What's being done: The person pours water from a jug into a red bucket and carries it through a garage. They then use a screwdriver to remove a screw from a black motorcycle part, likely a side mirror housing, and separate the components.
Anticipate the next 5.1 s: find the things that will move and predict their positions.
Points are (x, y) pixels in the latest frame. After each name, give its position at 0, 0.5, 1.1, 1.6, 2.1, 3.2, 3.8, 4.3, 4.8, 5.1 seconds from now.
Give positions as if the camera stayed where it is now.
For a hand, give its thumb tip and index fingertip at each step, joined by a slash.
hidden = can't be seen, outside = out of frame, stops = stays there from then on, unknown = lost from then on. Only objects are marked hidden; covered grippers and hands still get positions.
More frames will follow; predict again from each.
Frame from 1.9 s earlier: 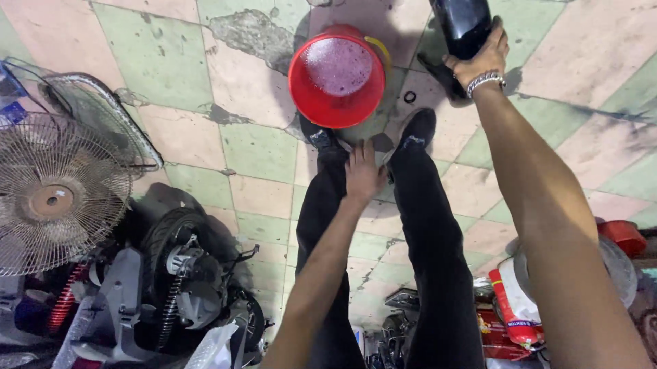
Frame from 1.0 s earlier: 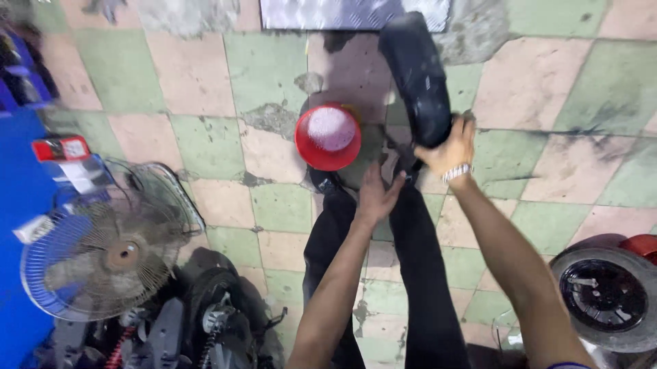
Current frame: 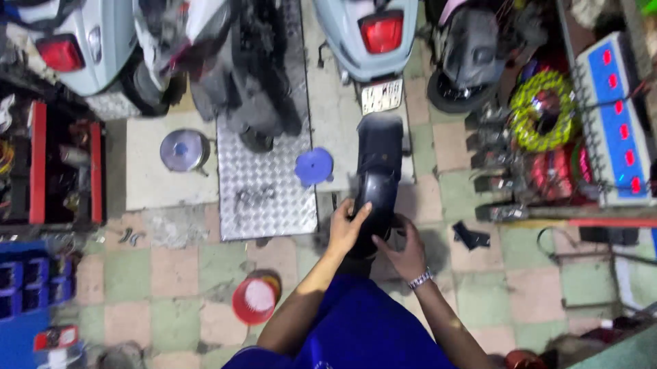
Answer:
black plastic motorcycle fender: (378, 179) (376, 39) (305, 117) (251, 202) (191, 229) outside outside outside outside outside
left hand: (371, 205)/(362, 209) (384, 77)/(372, 96) (334, 136)/(337, 153) (286, 215)/(291, 225) (214, 247)/(220, 249) outside outside outside outside outside
right hand: (373, 235)/(396, 213) outside unknown

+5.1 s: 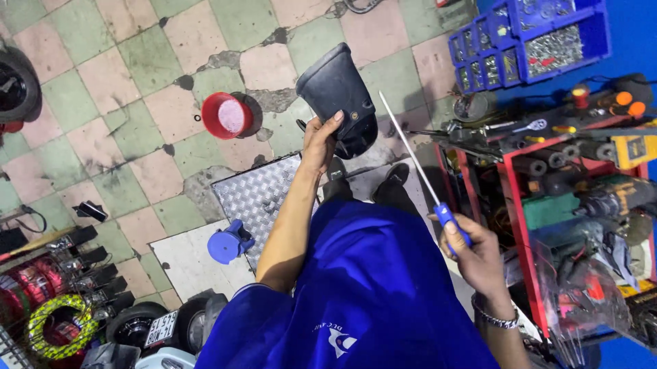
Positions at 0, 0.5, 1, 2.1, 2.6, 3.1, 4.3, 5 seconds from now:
black plastic motorcycle fender: (341, 100) (288, 90) (293, 97) (286, 106) (293, 114) (297, 125) (302, 170) (294, 181)
long blue-handled screwdriver: (426, 179) (364, 182) (360, 187) (357, 182) (362, 175) (365, 176) (373, 212) (377, 218)
left hand: (343, 110)/(345, 110) (296, 111)/(296, 105) (300, 119)/(299, 116) (298, 124)/(296, 124) (303, 127)/(299, 135) (287, 122)/(293, 127) (307, 192)/(312, 189) (310, 196)/(314, 194)
right hand: (448, 225)/(434, 219) (386, 219)/(378, 217) (381, 221)/(380, 220) (379, 202)/(378, 205) (386, 191)/(387, 200) (388, 202)/(397, 186) (398, 234)/(396, 216) (403, 235)/(400, 242)

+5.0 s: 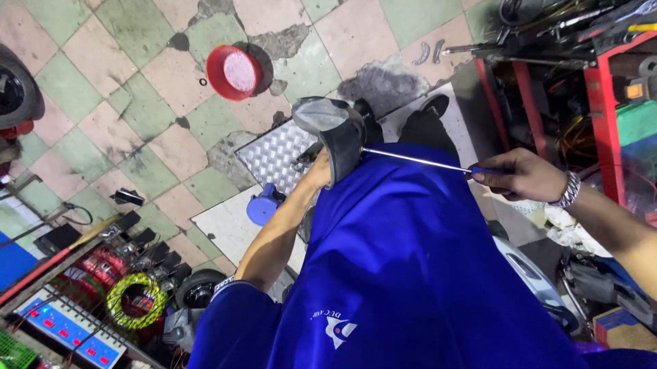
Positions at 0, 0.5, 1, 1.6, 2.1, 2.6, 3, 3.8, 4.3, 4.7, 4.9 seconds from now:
black plastic motorcycle fender: (337, 138) (338, 139) (378, 82) (364, 102) (429, 107) (634, 140) (648, 133) outside (637, 145) (512, 120) (438, 102)
long blue-handled screwdriver: (443, 166) (496, 140) (458, 120) (529, 50) (551, 119) outside outside outside outside (644, 105) (549, 82)
small silver wrench: hidden hidden hidden hidden hidden hidden hidden hidden hidden (548, 124) (460, 103)
left hand: (358, 153)/(362, 149) (372, 142)/(376, 139) (456, 87)/(459, 83) (435, 108)/(442, 87) (537, 143)/(534, 122) outside unknown
right hand: (481, 181)/(476, 189) (544, 162)/(542, 138) (445, 107)/(453, 90) (423, 118)/(435, 103) (478, 132)/(478, 133) outside outside outside outside (559, 127)/(570, 120) (484, 116)/(499, 102)

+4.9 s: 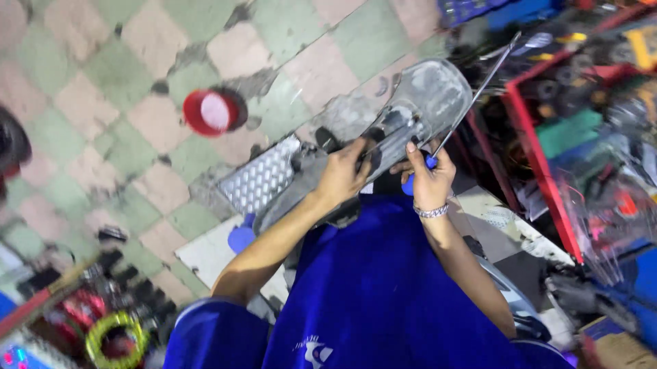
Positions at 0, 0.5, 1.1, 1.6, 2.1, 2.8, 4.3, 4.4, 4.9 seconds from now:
black plastic motorcycle fender: (375, 138) (285, 144) (257, 72) (221, 57) (174, 66) (201, 4) (258, 85) stops
long blue-handled screwdriver: (460, 118) (349, 79) outside outside outside outside (306, 64) (309, 61) (313, 63)
small silver wrench: (390, 138) (300, 109) (275, 16) (232, 0) (165, 3) hidden hidden hidden hidden
left hand: (371, 163)/(373, 152) (292, 139)/(294, 116) (281, 52)/(275, 15) (243, 27)/outside (187, 40)/outside outside (271, 85)/(265, 84) (273, 84)/(267, 83) (274, 85)/(270, 85)
right hand: (413, 149)/(425, 136) (323, 126)/(333, 107) (303, 54)/(308, 37) (263, 36)/(267, 26) (224, 46)/(232, 34) (220, 15)/(222, 1) (317, 51)/(316, 50) (318, 45)/(320, 50) (323, 51)/(323, 53)

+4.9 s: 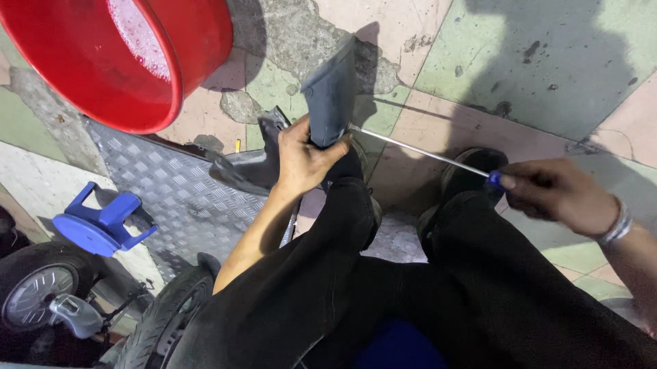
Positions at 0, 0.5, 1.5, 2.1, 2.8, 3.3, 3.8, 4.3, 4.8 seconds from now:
black plastic motorcycle fender: (320, 108) (316, 101) (314, 100) (308, 94) (299, 86) (308, 90) (332, 97) (338, 97) (341, 105)
long blue-handled screwdriver: (457, 164) (456, 144) (464, 132) (461, 135) (452, 126) (452, 134) (458, 132) (459, 130) (452, 144)
left hand: (344, 140)/(335, 130) (343, 122)/(331, 119) (340, 123)/(332, 111) (333, 118)/(326, 106) (328, 111)/(319, 95) (334, 116)/(325, 102) (355, 119)/(344, 112) (359, 125)/(351, 107) (377, 123)/(362, 110)
right hand: (505, 185)/(497, 181) (516, 175)/(499, 155) (516, 143)/(525, 129) (509, 156)/(503, 146) (541, 131)/(506, 140) (500, 151)/(492, 161) (486, 143)/(473, 133) (485, 140)/(481, 142) (476, 160)/(473, 149)

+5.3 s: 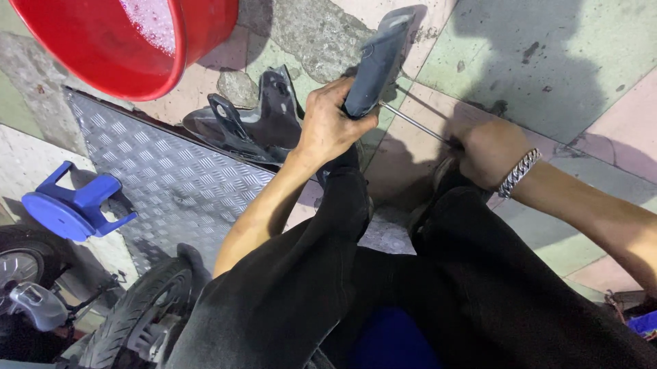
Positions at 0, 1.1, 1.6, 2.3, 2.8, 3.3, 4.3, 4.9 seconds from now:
long blue-handled screwdriver: (447, 144) (449, 153) (454, 152) (452, 143) (452, 146) (450, 154) (495, 106) (509, 109)
left hand: (381, 114)/(367, 98) (381, 113)/(367, 98) (383, 114)/(369, 99) (383, 112)/(370, 98) (382, 114)/(373, 97) (381, 115)/(368, 99) (379, 110)/(374, 76) (373, 91)/(365, 109)
right hand: (462, 158)/(457, 141) (460, 161)/(453, 145) (456, 161)/(452, 151) (455, 154)/(448, 141) (457, 149)/(445, 146) (454, 158)/(441, 153) (470, 106)/(478, 87) (394, 91)/(396, 85)

